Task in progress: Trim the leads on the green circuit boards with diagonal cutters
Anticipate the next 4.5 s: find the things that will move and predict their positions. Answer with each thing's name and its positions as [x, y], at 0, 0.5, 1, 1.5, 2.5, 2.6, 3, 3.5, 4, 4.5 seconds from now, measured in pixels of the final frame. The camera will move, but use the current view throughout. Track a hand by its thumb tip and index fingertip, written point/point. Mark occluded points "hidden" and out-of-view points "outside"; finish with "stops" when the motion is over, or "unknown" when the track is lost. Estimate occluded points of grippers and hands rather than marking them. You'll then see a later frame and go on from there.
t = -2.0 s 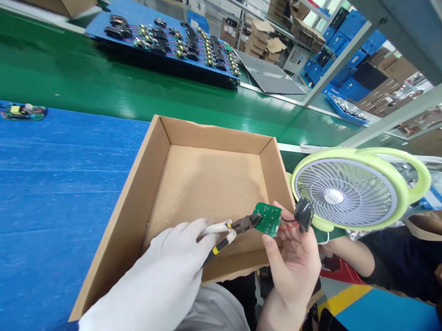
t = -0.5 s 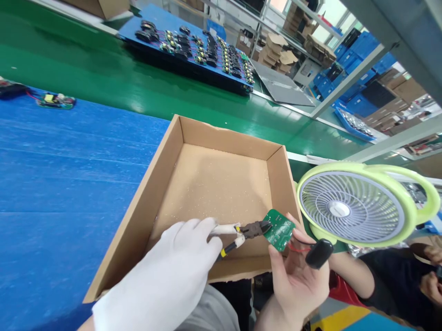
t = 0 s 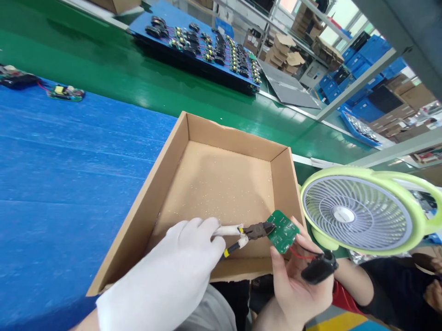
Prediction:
diagonal cutters with black and yellow handles: [242, 234] [240, 236] [242, 235] [241, 237] [240, 243] [239, 243] [237, 240] [236, 230] [239, 233] [238, 236]
green circuit board wired to a black plug housing: [282, 231] [278, 230] [283, 232] [282, 234] [283, 238] [281, 237] [275, 231] stops
left hand: [199, 250]/[218, 250] [189, 252]/[209, 260] [200, 251]/[216, 251] [199, 253]/[217, 247] [197, 255]/[209, 261] [195, 254]/[208, 260] [193, 253]/[207, 257] [189, 245]/[219, 233] [193, 249]/[216, 244] [193, 249]/[212, 257]
right hand: [269, 242]/[290, 240] [269, 241]/[287, 234] [284, 243]/[303, 228] [286, 245]/[301, 225] [294, 242]/[298, 220] [292, 240]/[297, 219] [283, 235]/[285, 216] [279, 235]/[283, 214] [276, 238]/[282, 217] [277, 238]/[282, 218]

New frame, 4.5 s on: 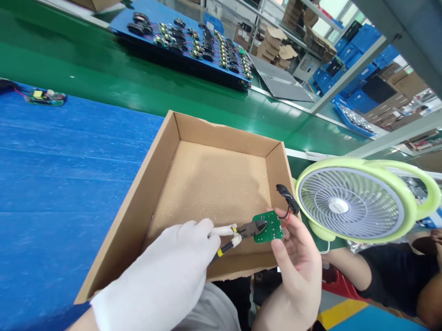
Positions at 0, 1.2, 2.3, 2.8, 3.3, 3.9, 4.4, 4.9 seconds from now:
diagonal cutters with black and yellow handles: [235, 234] [237, 234] [233, 235] [221, 219] [224, 226] [228, 235] stops
green circuit board wired to a black plug housing: [267, 226] [266, 222] [263, 219] [268, 218] [269, 219] [271, 220] [275, 221] [277, 222]
left hand: [188, 249]/[209, 256] [191, 250]/[218, 243] [190, 252]/[214, 250] [184, 240]/[218, 224] unknown
right hand: [272, 233]/[277, 213] [271, 228]/[276, 209] [266, 225]/[275, 208] [271, 222]/[280, 207] [273, 223]/[276, 207] [274, 225]/[281, 208] [278, 228]/[290, 209] [281, 231]/[292, 214]

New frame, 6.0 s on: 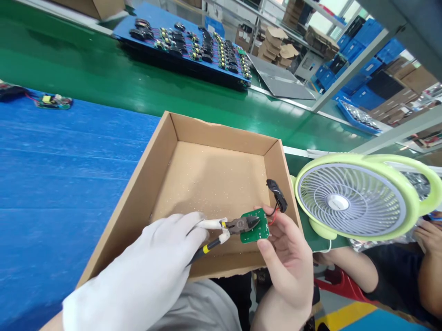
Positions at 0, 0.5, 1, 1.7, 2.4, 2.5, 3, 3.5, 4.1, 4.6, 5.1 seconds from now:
green circuit board wired to a black plug housing: [255, 225] [252, 229] [254, 229] [251, 228] [248, 223] [248, 224] [251, 220] [251, 221] [251, 225] [247, 221] [251, 220]
left hand: [178, 245]/[213, 231] [176, 246]/[212, 235] [177, 244]/[211, 239] [176, 251]/[198, 254] [178, 250]/[202, 245] [179, 252]/[202, 244] [175, 249]/[209, 237] [176, 250]/[208, 241] [179, 255]/[197, 255] [176, 249]/[198, 247] [179, 242]/[213, 230]
right hand: [255, 235]/[268, 210] [252, 239]/[267, 212] [260, 239]/[272, 212] [257, 233]/[265, 209] [254, 228]/[261, 204] [253, 228]/[261, 204] [255, 227]/[264, 207] [256, 227]/[266, 205] [257, 230]/[267, 207] [250, 227]/[261, 205] [255, 224]/[264, 204]

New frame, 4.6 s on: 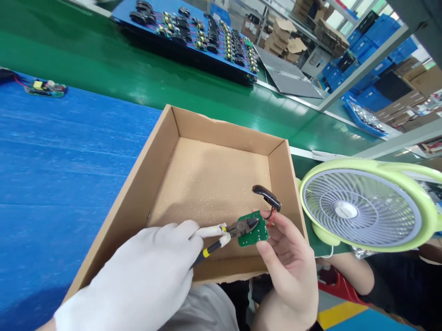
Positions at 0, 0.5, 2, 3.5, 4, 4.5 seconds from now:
green circuit board wired to a black plug housing: [253, 229] [257, 228] [258, 227] [262, 217] [270, 217] [269, 217]
left hand: [175, 252]/[198, 250] [178, 247]/[215, 234] [176, 251]/[209, 235] unknown
right hand: [255, 234]/[269, 213] [261, 233]/[272, 212] [262, 232]/[272, 211] [268, 230]/[272, 224] [274, 230]/[274, 230] [275, 233]/[270, 236]

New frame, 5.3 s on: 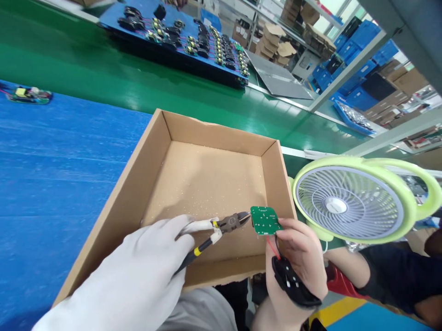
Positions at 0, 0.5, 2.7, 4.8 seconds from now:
green circuit board wired to a black plug housing: [265, 221] [260, 220] [264, 216] [253, 218]
left hand: [167, 247]/[203, 233] [168, 248]/[204, 235] [167, 254]/[183, 265] unknown
right hand: [271, 232]/[272, 235] [267, 233]/[272, 229] [271, 232]/[266, 230] [263, 230]/[261, 244]

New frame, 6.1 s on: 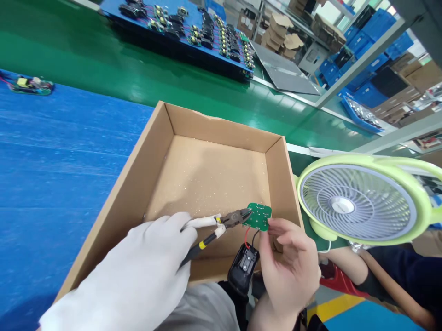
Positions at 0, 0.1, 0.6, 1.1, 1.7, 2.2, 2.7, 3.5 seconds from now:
diagonal cutters with black and yellow handles: hidden hidden [224, 233] [226, 237] [225, 238] [223, 238] [221, 226] [201, 206]
green circuit board wired to a black plug housing: [258, 217] [257, 219] [256, 223] [254, 228] [253, 229] [249, 232] [251, 231] [223, 266]
right hand: [265, 230]/[271, 245] [268, 233]/[279, 246] [268, 236]/[284, 247] [268, 241]/[287, 252] [268, 240]/[286, 254] [266, 237]/[281, 249] [267, 237]/[285, 246] [240, 243]/[256, 258]

